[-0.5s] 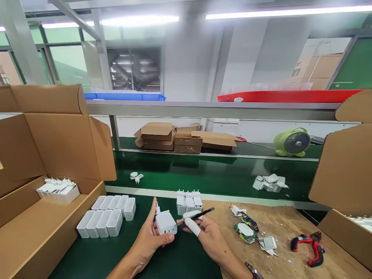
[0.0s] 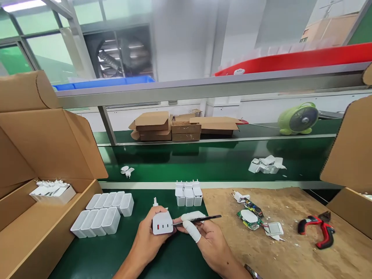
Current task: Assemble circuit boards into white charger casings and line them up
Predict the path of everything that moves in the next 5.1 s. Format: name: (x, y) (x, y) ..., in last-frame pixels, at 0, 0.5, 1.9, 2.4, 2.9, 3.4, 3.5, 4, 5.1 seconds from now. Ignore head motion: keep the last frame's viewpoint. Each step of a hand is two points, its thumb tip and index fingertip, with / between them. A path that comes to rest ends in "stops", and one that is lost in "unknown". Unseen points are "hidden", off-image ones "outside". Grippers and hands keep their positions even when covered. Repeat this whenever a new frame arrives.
white charger with plug cap: (162, 222) (163, 228) (166, 237) (168, 240) (167, 237) (167, 237) (167, 236) (167, 238) (171, 245)
black metal tweezers: (199, 220) (198, 225) (193, 240) (185, 230) (192, 232) (192, 237) (192, 241) (186, 237) (301, 252)
left hand: (175, 228)/(167, 214) (174, 233)/(169, 220) (172, 235)/(175, 226) (176, 239)/(178, 228) (177, 237)/(178, 227) (176, 235)/(178, 228) (174, 234)/(178, 228) (173, 235)/(177, 228) (181, 248)/(179, 229)
right hand: (184, 222)/(174, 221) (183, 227)/(175, 225) (183, 238)/(173, 237) (189, 240)/(180, 248) (182, 234)/(176, 238) (180, 239)/(171, 240) (180, 241)/(170, 240) (186, 243)/(173, 253) (280, 214)/(257, 197)

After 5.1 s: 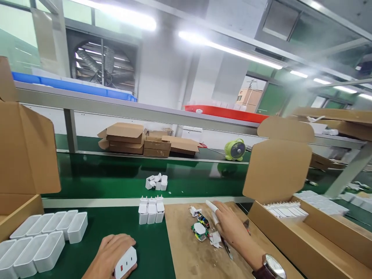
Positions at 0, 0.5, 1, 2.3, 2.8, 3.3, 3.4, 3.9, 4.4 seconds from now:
white charger with plug cap: (126, 263) (126, 255) (126, 248) (131, 243) (131, 242) (136, 245) stops
black metal tweezers: (226, 246) (223, 238) (220, 231) stops
right hand: (217, 218)/(204, 206) (153, 173)/(156, 169) (119, 187)/(120, 180) (136, 249)/(124, 242) (137, 257)/(123, 250) (142, 233)/(130, 237) (143, 233)/(129, 236) (142, 231)/(129, 236) (139, 249)/(140, 229)

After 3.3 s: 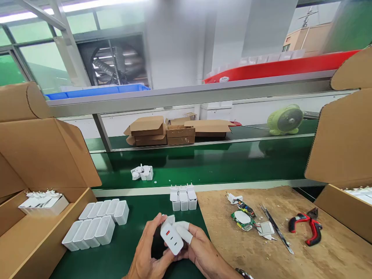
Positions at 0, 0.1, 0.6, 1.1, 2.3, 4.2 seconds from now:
white charger with plug cap: (171, 237) (171, 236) (172, 237) (174, 235) (164, 202) (166, 200)
white charger casing: (121, 212) (121, 212) (121, 212) (121, 212) (121, 212) (165, 246)
circuit board with wired plug cap: (243, 220) (243, 220) (243, 220) (243, 220) (243, 220) (196, 250)
left hand: (168, 245)/(159, 215) (168, 243)/(160, 215) (171, 243)/(167, 219) (167, 243)/(169, 218) (167, 204)/(162, 188) (168, 258)/(166, 245)
right hand: (176, 226)/(166, 228) (177, 226)/(165, 227) (176, 224)/(165, 227) (177, 239)/(175, 220) (201, 218)/(194, 195) (200, 234)/(199, 239)

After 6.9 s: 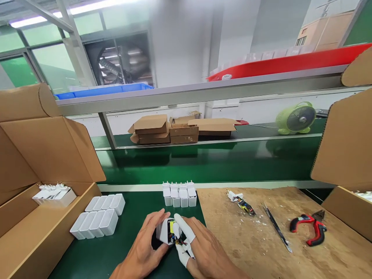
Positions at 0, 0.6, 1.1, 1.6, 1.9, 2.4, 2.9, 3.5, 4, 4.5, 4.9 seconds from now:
white charger casing: (164, 231) (166, 236) (171, 232) (171, 229) (173, 227) (173, 224) (173, 229) (172, 231) (175, 223) stops
left hand: (165, 238)/(164, 211) (167, 245)/(168, 215) (164, 234)/(164, 210) (169, 225)/(170, 205) (148, 212)/(150, 194) (145, 207)/(149, 197) (165, 231)/(163, 215) (172, 248)/(162, 214) (177, 249)/(167, 212) (176, 244)/(172, 224) (174, 234)/(178, 228)
right hand: (195, 256)/(179, 237) (186, 248)/(174, 231) (186, 242)/(168, 232) (187, 248)/(173, 241) (185, 235)/(169, 226) (185, 236)/(171, 230) (180, 237)/(171, 223) (179, 226)/(169, 228) (181, 231)/(174, 219) (183, 238)/(178, 215) (186, 243)/(177, 226)

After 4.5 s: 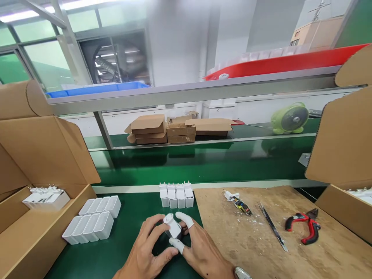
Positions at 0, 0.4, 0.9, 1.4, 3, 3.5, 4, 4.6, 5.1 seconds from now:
white charger casing: (173, 229) (175, 229) (168, 221) (160, 199) (157, 198) stops
white charger casing: (114, 205) (114, 205) (114, 205) (114, 205) hidden hidden (161, 236) (157, 233) (154, 228)
circuit board with wired plug cap: (242, 207) (242, 207) (242, 207) (242, 207) hidden (182, 249) (182, 249) (180, 243) (182, 213)
left hand: (172, 246)/(169, 226) (171, 236)/(175, 229) (168, 225)/(167, 219) (158, 201)/(159, 194) unknown
right hand: (180, 240)/(175, 216) (183, 245)/(174, 228) (182, 248)/(173, 223) (187, 247)/(177, 219) unknown

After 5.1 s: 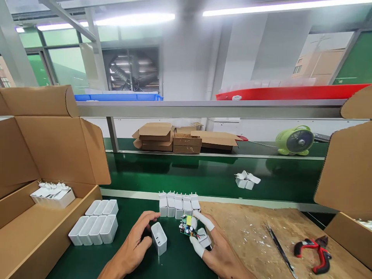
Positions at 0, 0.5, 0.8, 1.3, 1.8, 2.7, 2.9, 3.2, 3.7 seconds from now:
white charger casing: (159, 238) (167, 238) (167, 239) (168, 241) (167, 241) (167, 241) (167, 240) (170, 252) (169, 250)
circuit board with wired plug cap: (188, 226) (180, 240) (178, 241) (177, 241) (177, 241) (178, 240) (177, 240) (178, 249) (175, 247)
left hand: (151, 239)/(161, 216) (164, 247)/(165, 215) (162, 248)/(166, 217) (163, 248)/(168, 219) (165, 248)/(169, 218) (165, 247)/(169, 217) (164, 249)/(168, 218) (176, 262)/(179, 235) (175, 257)/(178, 234)
right hand: (196, 234)/(192, 212) (196, 257)/(185, 231) (199, 266)/(184, 233) (199, 266)/(183, 233) (198, 263)/(183, 233) (196, 259)/(183, 227) (196, 260)/(182, 228) (189, 267)/(185, 228) (188, 266)/(179, 227)

